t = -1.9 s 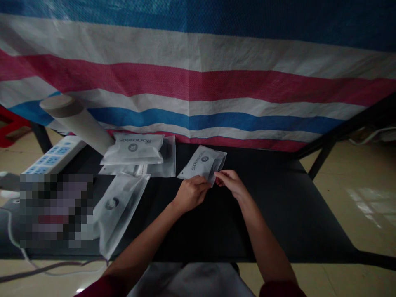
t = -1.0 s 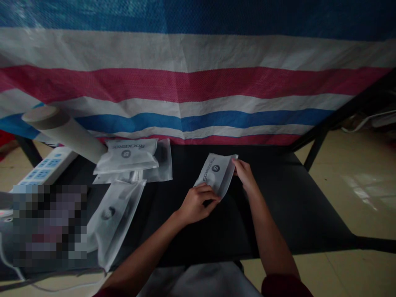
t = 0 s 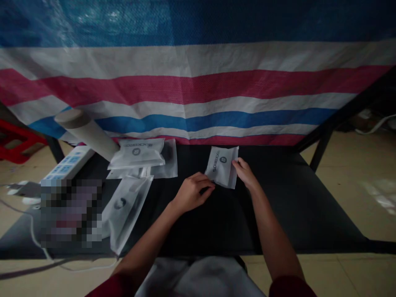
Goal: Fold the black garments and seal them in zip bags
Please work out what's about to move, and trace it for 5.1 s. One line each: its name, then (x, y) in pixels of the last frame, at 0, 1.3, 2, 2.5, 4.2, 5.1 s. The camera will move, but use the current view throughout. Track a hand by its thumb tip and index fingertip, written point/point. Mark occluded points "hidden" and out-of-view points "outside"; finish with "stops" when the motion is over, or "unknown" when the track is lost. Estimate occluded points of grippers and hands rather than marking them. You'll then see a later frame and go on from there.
frosted zip bag with black garment and barcode label: (223, 167) (202, 170) (110, 171) (114, 180) (136, 181) (136, 181)
frosted zip bag with logo: (126, 209) (126, 209) (132, 210) (146, 229) (190, 217) (200, 194)
left hand: (212, 190)/(216, 190) (183, 251)/(188, 251) (134, 222)/(128, 206) (141, 234)/(140, 218) (194, 205)/(185, 187) (211, 165)/(212, 168)
right hand: (232, 161)/(232, 165) (210, 170)/(211, 171) (130, 156)/(113, 160) (128, 168)/(114, 175) (188, 206)/(183, 212) (212, 169)/(214, 175)

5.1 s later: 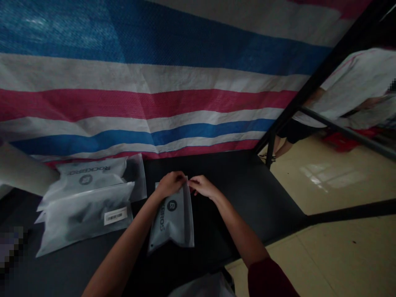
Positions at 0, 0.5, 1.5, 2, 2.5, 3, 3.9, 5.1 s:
frosted zip bag with logo: (173, 214) (175, 202) (175, 200) (172, 209) (172, 209) (172, 209) hidden hidden
black garment: hidden hidden (208, 182) (181, 188) (181, 184) (186, 181) (177, 200) (180, 200)
left hand: (184, 178)/(186, 181) (184, 176)/(180, 164) (186, 192)/(184, 181) (169, 193)/(157, 174) (158, 183)/(153, 179) (165, 188)/(164, 189) (156, 191)/(150, 182) (181, 201)/(170, 179)
right hand: (185, 183)/(187, 189) (195, 196)/(192, 192) (206, 169)/(202, 173) (201, 172)/(201, 179) (205, 171)/(204, 177) (209, 173)/(210, 174) (196, 183)/(194, 178) (197, 183)/(199, 177)

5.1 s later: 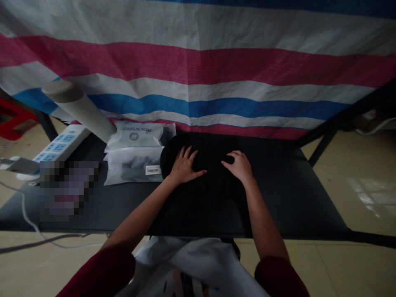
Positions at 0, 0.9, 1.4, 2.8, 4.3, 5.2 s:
black garment: (204, 172) (206, 169) (206, 167) (209, 173) (208, 156) (210, 160)
left hand: (206, 173)/(198, 151) (200, 166)/(197, 151) (170, 157)/(164, 155) (181, 190)/(196, 177) (187, 160)/(187, 153) (194, 163)/(194, 157)
right hand: (223, 161)/(226, 156) (232, 153)/(231, 150) (232, 157)/(231, 154) (230, 195)/(229, 179) (228, 159)/(231, 150) (234, 159)/(236, 151)

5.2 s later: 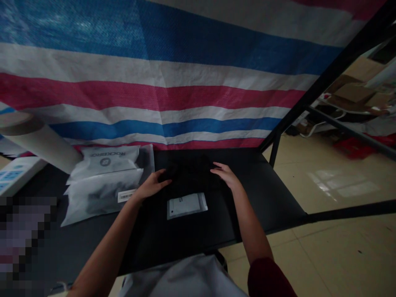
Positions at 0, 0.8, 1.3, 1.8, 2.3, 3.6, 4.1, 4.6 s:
frosted zip bag with logo: (187, 202) (187, 202) (187, 202) (185, 194) (183, 197) stops
black garment: (189, 175) (190, 178) (192, 183) (191, 188) (190, 204) (185, 194) (182, 195) (181, 189)
left hand: (173, 181)/(173, 174) (162, 183)/(163, 184) (169, 186)/(176, 177) (166, 179)/(168, 185) (178, 181)/(175, 179) (182, 176)/(183, 176) (179, 179)/(179, 176) (179, 177)/(180, 170)
right hand: (211, 171)/(212, 163) (210, 177)/(208, 169) (213, 177)/(209, 177) (223, 197)/(216, 195) (214, 247)/(200, 227) (186, 176)/(186, 169) (188, 180)/(187, 172) (186, 176)/(185, 173)

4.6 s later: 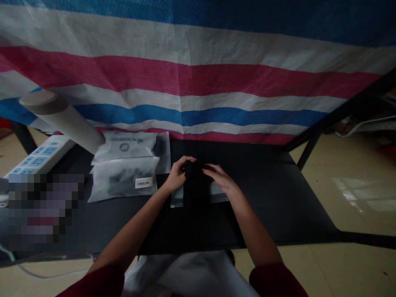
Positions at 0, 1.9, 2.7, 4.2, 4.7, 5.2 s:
frosted zip bag with logo: (199, 190) (199, 190) (193, 160) (197, 154) (196, 155) (194, 155)
black garment: (196, 183) (192, 157) (214, 172) hidden hidden hidden
left hand: (195, 170)/(197, 163) (188, 157)/(191, 157) (192, 172)/(194, 172) (202, 185)/(206, 179) (201, 177)/(203, 177) (200, 178)/(201, 181)
right hand: (202, 170)/(201, 166) (204, 168)/(205, 153) (220, 169)/(214, 163) (201, 179)/(205, 174) (202, 174)/(207, 179) (202, 169)/(206, 180)

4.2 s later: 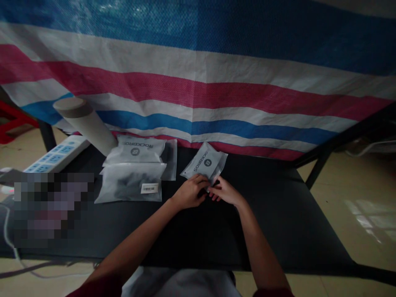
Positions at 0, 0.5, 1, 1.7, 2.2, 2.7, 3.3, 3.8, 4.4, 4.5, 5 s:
frosted zip bag with black garment and barcode label: (131, 182) (131, 182) (131, 182) (131, 182) (131, 182) (131, 182) (130, 188) (161, 199) (183, 200) (192, 193) (212, 186)
frosted zip bag with logo: (205, 164) (204, 164) (202, 165) (211, 182) (254, 180) (285, 183) (291, 188) (298, 178) stops
left hand: (206, 195)/(211, 189) (206, 187)/(208, 188) (205, 189)/(206, 191) (221, 209)/(220, 208) (226, 219)/(223, 216) (140, 161)/(146, 155) (160, 170)/(160, 167) (191, 181)/(192, 181) (207, 176)/(207, 176) (202, 174)/(202, 175) (200, 210)/(202, 208)
right hand: (206, 189)/(210, 184) (207, 184)/(211, 190) (208, 180)/(211, 190) (216, 178)/(218, 185) (269, 178)/(266, 179) (250, 175)/(254, 167) (261, 177)/(269, 167) (258, 160)/(259, 155) (211, 175)/(206, 179) (221, 170)/(215, 171) (234, 164)/(227, 160)

